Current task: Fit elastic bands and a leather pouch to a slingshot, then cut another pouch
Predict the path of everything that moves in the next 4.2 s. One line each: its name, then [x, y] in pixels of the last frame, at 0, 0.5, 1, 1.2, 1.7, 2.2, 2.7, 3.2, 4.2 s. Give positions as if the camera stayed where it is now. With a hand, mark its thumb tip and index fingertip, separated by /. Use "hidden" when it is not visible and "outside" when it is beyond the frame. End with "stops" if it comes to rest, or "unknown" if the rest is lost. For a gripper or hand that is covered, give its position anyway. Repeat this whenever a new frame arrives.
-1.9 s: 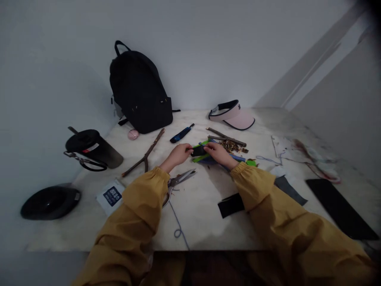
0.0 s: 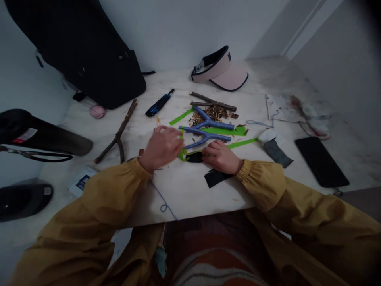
blue and black craft knife: [160, 103] [158, 101] [136, 98] [172, 120] [220, 165] [269, 157] [234, 156] [226, 151] [239, 172]
left hand: [182, 142]/[182, 141] [159, 114]/[154, 109] [128, 106]/[129, 116] [169, 144]/[161, 144] [218, 197]/[215, 185] [193, 172]/[195, 173] [195, 160]/[197, 152] [195, 157]/[192, 153] [212, 207]/[213, 189]
right hand: [203, 160]/[202, 161] [220, 159]/[216, 157] [230, 177]/[226, 157] [233, 157]/[231, 139] [218, 180]/[217, 168] [255, 163]/[269, 150] [224, 165]/[227, 155] [218, 157]/[217, 147] [229, 181]/[231, 174]

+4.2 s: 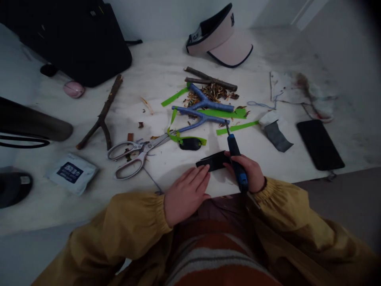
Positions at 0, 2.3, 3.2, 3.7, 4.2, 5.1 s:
blue and black craft knife: [236, 157] hidden [219, 184] [242, 181] [232, 185] [221, 183]
black rectangular leather strip: [213, 162] [195, 158] stops
left hand: [207, 193]/[208, 175] [189, 188]/[193, 174] [190, 189]/[193, 175] [190, 190]/[194, 175] [190, 189]/[193, 175] [193, 189]/[194, 176]

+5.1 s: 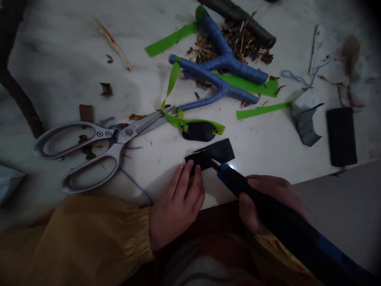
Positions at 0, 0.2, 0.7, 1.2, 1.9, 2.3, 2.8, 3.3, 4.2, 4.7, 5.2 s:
blue and black craft knife: [280, 218] [279, 218] [275, 220] [284, 217] [294, 214] [295, 214] [292, 214] [289, 209] [264, 209] [267, 208] [269, 210]
black rectangular leather strip: [210, 155] [210, 155] [210, 155] [210, 155] [210, 155] [210, 156] [204, 155] [203, 150] stops
left hand: [202, 197]/[202, 178] [202, 197]/[202, 178] [200, 195]/[201, 178] [200, 195]/[201, 178] [199, 196]/[201, 179] [198, 195]/[200, 179] [209, 214]/[197, 165] [205, 211]/[193, 161] stops
right hand: [243, 189]/[247, 184] [242, 189]/[247, 185] [238, 190]/[241, 186] [242, 188]/[250, 181] [249, 188]/[261, 177] [253, 193]/[265, 180] [249, 192]/[263, 177] [250, 189]/[268, 177] [227, 181]/[232, 170] [228, 179]/[238, 169] [232, 183]/[242, 172]

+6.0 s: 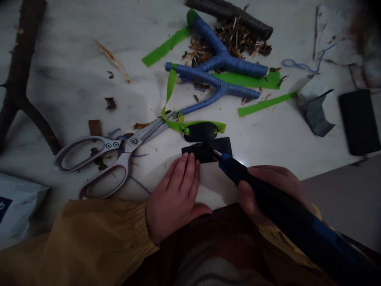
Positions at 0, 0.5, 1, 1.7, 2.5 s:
blue and black craft knife: [280, 208] [289, 210] [280, 210] [300, 208] [296, 214]
right hand: [238, 180]/[247, 172] [247, 184]/[258, 172] [240, 182]/[249, 173] [253, 180]/[270, 170] [252, 189]/[264, 177]

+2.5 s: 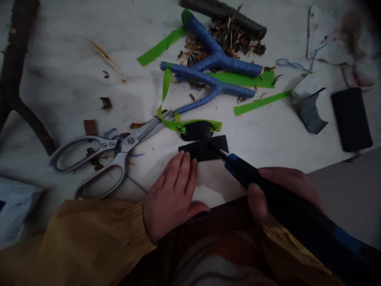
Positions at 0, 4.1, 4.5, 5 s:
blue and black craft knife: [289, 208] [271, 220] [279, 220] [291, 217]
right hand: [248, 186]/[259, 174] [235, 194]/[241, 184] [242, 195]/[247, 185] [250, 193]/[261, 181]

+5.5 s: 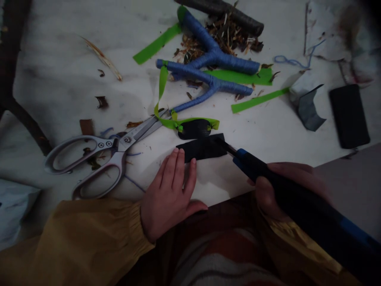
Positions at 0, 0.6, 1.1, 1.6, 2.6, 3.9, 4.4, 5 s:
blue and black craft knife: [295, 203] [291, 203] [288, 211] [285, 220] [296, 206] hidden hidden [270, 217]

